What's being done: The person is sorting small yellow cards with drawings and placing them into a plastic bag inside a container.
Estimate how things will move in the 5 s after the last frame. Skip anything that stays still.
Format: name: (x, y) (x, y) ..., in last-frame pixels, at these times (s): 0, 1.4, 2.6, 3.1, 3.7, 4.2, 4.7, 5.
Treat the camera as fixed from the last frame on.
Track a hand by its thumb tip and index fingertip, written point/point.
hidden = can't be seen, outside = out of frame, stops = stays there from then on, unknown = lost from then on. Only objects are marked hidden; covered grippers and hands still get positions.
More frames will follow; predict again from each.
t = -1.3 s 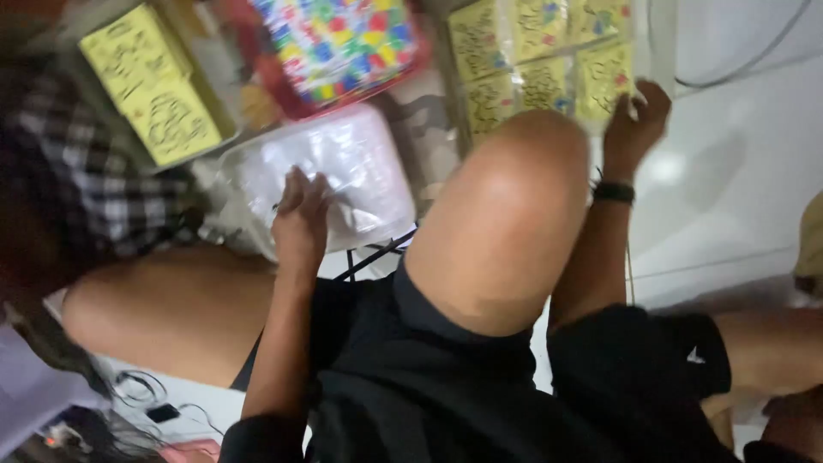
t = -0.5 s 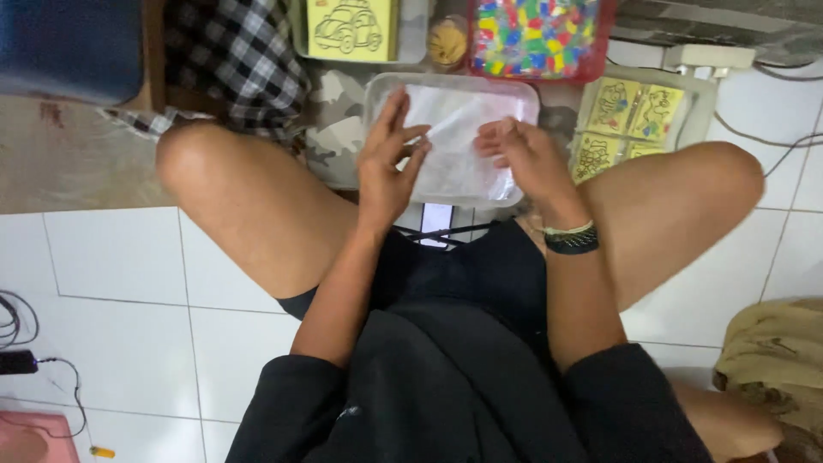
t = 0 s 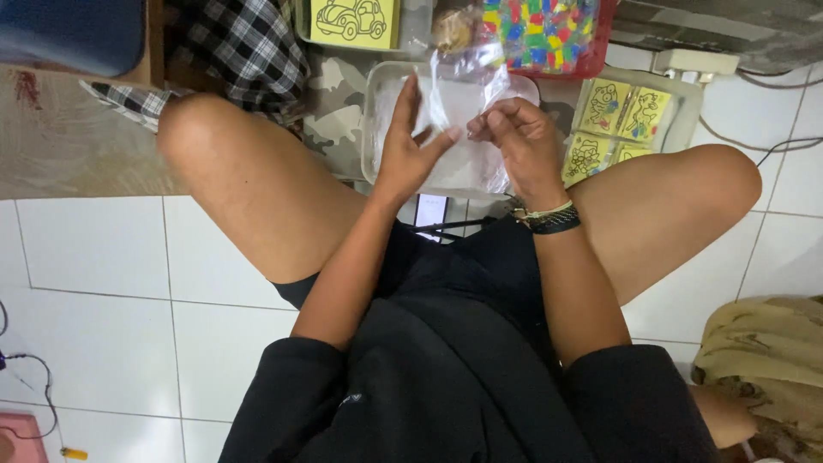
clear plastic bag: (465, 87) (461, 113) (477, 108) (462, 94) (483, 112) (488, 92) (494, 55) (504, 54)
yellow card with car drawing: (354, 21) (354, 21) (354, 21) (354, 21) (354, 21) (354, 21) (354, 21) outside
left hand: (456, 136)/(415, 79) (446, 119)/(444, 121) (446, 112)/(458, 96) (443, 108)/(444, 94) (441, 108)/(445, 99) (474, 110)/(478, 99) (462, 99)/(469, 81) (472, 102)/(474, 109)
right hand: (492, 119)/(488, 116) (464, 117)/(471, 118) (477, 97)/(469, 98) (469, 111)/(483, 66) (463, 121)/(467, 112) (467, 21)/(463, 12) (369, 19)/outside (363, 19)/outside

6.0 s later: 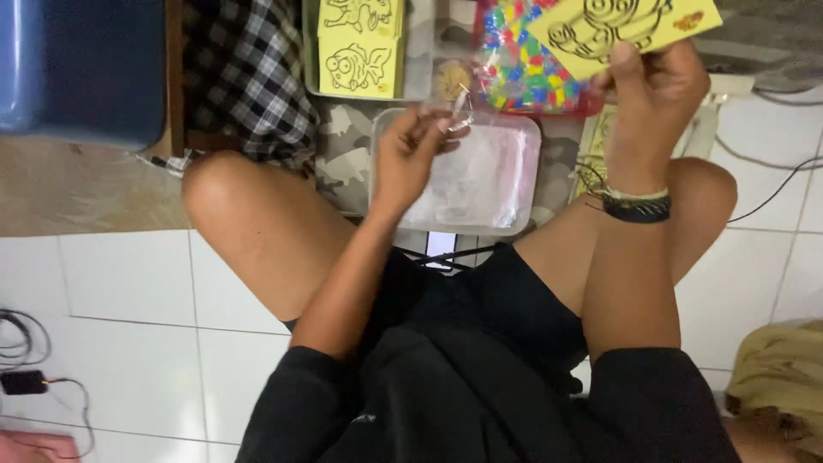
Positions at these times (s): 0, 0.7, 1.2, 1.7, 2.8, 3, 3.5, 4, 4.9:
clear plastic bag: (465, 90) (505, 76) (482, 73) (484, 79) (475, 91) (474, 89) (475, 90) (464, 98) (476, 100)
yellow card with car drawing: (624, 22) (582, 32) (558, 45) (551, 50) (448, 133) (448, 132) (470, 119) (458, 137) (464, 128)
left hand: (445, 127)/(450, 116) (467, 99)/(476, 85) (466, 106)/(473, 95) (469, 112)/(482, 104) (453, 108)/(462, 98) (456, 108)/(463, 100) (457, 103)/(466, 95) (440, 73)/(448, 54) (454, 108)/(461, 108)
right hand: (621, 44)/(627, 51) (589, 57)/outside (566, 68)/outside (571, 61)/outside (482, 128)/(481, 100) (482, 109)/(484, 102) (517, 89)/(521, 74) (505, 91)/(500, 100) (504, 102)/(522, 52)

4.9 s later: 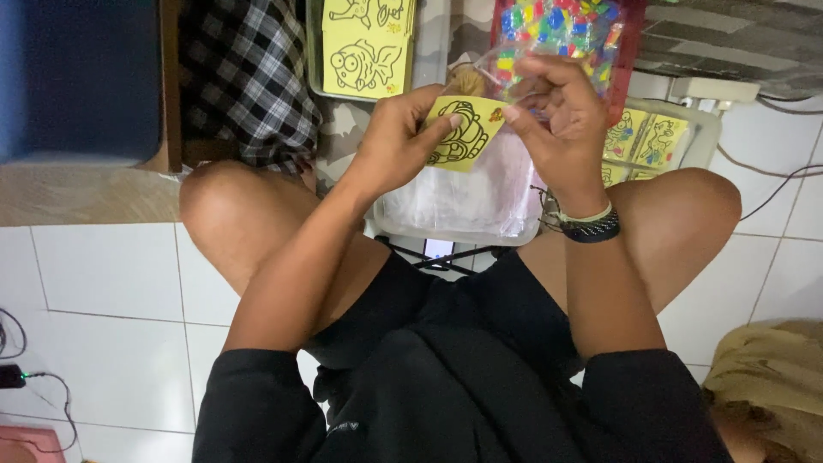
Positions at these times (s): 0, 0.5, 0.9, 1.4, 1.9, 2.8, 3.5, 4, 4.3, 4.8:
clear plastic bag: (476, 113) (472, 110) (490, 100) (484, 90) (484, 88) (465, 84) (488, 98) (483, 104) (480, 111) (461, 96)
yellow card with car drawing: (463, 132) (459, 134) (475, 114) (467, 98) (470, 93) (448, 87) (471, 113) (472, 110) (474, 117) (459, 103)
left hand: (452, 120)/(460, 120) (454, 120)/(442, 130) (468, 146)/(451, 59) (465, 143)/(446, 49) (460, 130)/(466, 50) (449, 123)/(436, 35) (465, 154)/(483, 84) (481, 139)/(486, 104) (464, 118)/(483, 121) (429, 103)/(466, 102)
right hand: (506, 115)/(529, 66) (499, 121)/(507, 110) (518, 100)/(524, 97) (500, 110)/(507, 108) (497, 111)/(506, 83) (482, 134)/(480, 100) (496, 117)/(501, 112) (512, 111)/(530, 116) (531, 100)/(524, 111) (572, 49)/(579, 53)

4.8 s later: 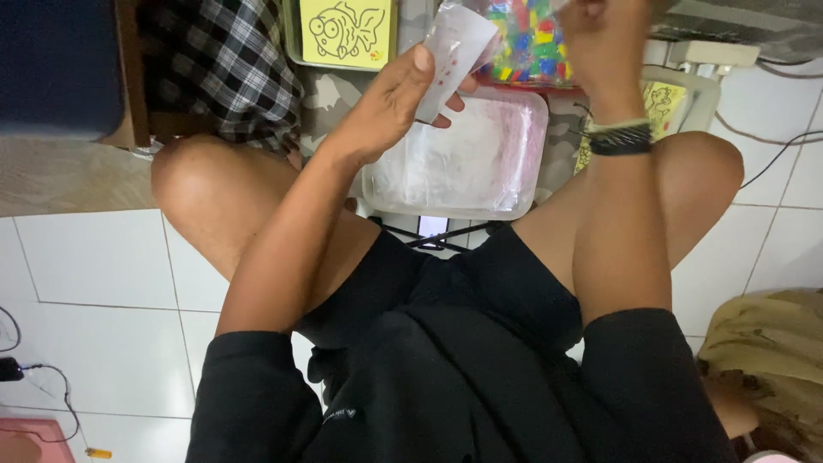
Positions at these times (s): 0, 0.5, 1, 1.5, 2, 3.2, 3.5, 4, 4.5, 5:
clear plastic bag: (457, 54) (418, 42) (441, 34) (482, 45) (478, 39) (478, 63) (477, 62) (493, 55) (472, 67) (500, 59)
yellow card with car drawing: (454, 62) (422, 46) (441, 41) (452, 53) (452, 44) (463, 75) (466, 71) (480, 56) (471, 86) (496, 68)
strip of multicolored packets: hidden hidden outside (620, 3) (564, 15) (530, 46) (509, 65) (509, 54) (497, 100) (516, 104)
left hand: (422, 60)/(462, 63) (342, 25)/(452, 46) (377, 29)/(466, 41) (485, 105)/outside (489, 86)/outside (446, 77)/(450, 63) (454, 74)/(459, 65) (452, 64)/(461, 48) (453, 62)/(463, 64) (477, 114)/(485, 95)
right hand: (572, 6)/(580, 11) (546, 39)/(546, 34) outside outside (597, 13)/(602, 4) (527, 54)/(544, 34) (519, 60)/outside (556, 27)/outside (511, 55)/(514, 61) (556, 7)/(552, 22)

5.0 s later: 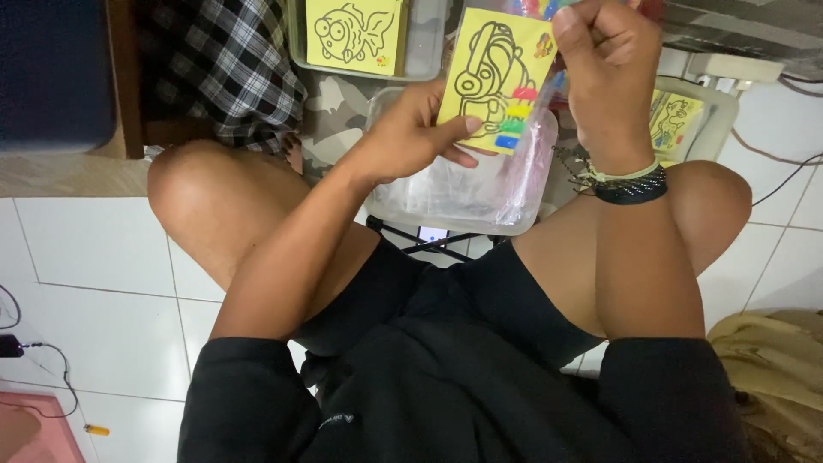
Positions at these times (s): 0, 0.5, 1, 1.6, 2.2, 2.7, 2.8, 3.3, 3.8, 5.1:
clear plastic bag: (502, 71) (464, 51) (465, 87) (371, 32) (366, 36) (372, 40) (374, 38) (430, 57) (457, 70) (461, 92)
yellow card with car drawing: (496, 80) (461, 54) (464, 93) (368, 37) (365, 42) (370, 45) (373, 44) (424, 64) (443, 87) hidden
strip of multicolored packets: (516, 118) (493, 75) (487, 118) (400, 35) (399, 44) (405, 55) (406, 56) (426, 89) (439, 111) hidden
wooden toothpick: hidden hidden hidden hidden hidden hidden (463, 40) (511, 21) (493, 53) (460, 82)
left hand: (476, 127)/(484, 107) (452, 86)/(459, 76) (452, 74)/(457, 42) (334, 8)/(343, 11) (337, 5)/(347, 5) (348, 10)/(353, 18) (349, 11)/(354, 22) (405, 58)/(404, 36) (427, 82)/(424, 63) (440, 120)/(444, 96)
right hand: (561, 19)/(556, 35) (506, 72)/(506, 70) (504, 70)/(509, 76) (469, 84)/(457, 46) (472, 87)/(470, 57) (473, 71)/(465, 66) (471, 61)/(473, 61) (540, 20)/(552, 14) (520, 46)/(517, 41) (475, 62)/(474, 32)

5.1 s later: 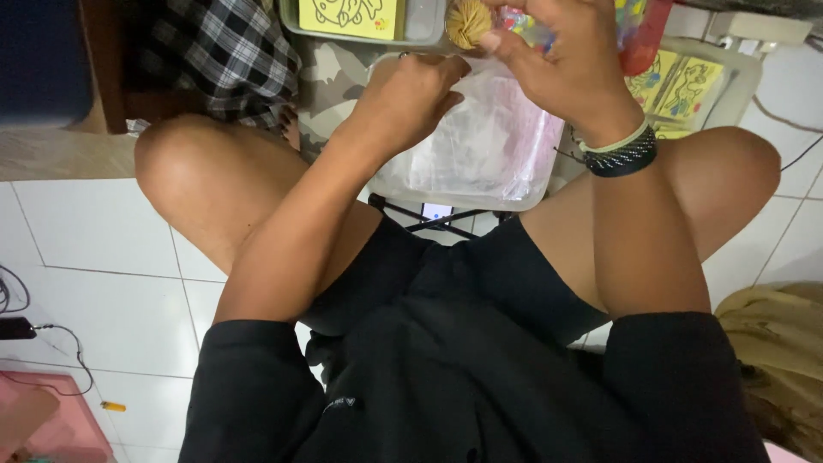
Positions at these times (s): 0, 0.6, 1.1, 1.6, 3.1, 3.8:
clear plastic bag: (473, 67) (477, 77) (486, 79) (494, 82) (475, 59) (478, 54)
yellow card with car drawing: hidden (480, 88) (485, 83) (491, 87) (470, 77) (474, 63)
strip of multicolored packets: hidden hidden (474, 101) (471, 116) (485, 102) (493, 90)
left hand: (449, 98)/(454, 72) (449, 78)/(449, 76) (445, 71)/(453, 44) (466, 89)/(482, 67) (445, 16)/(467, 31) (456, 39)/outside
right hand: (489, 33)/outside (498, 32)/(501, 21) (517, 69)/(524, 46) (521, 57)/(525, 37) (533, 39)/(530, 45) (536, 43)/outside

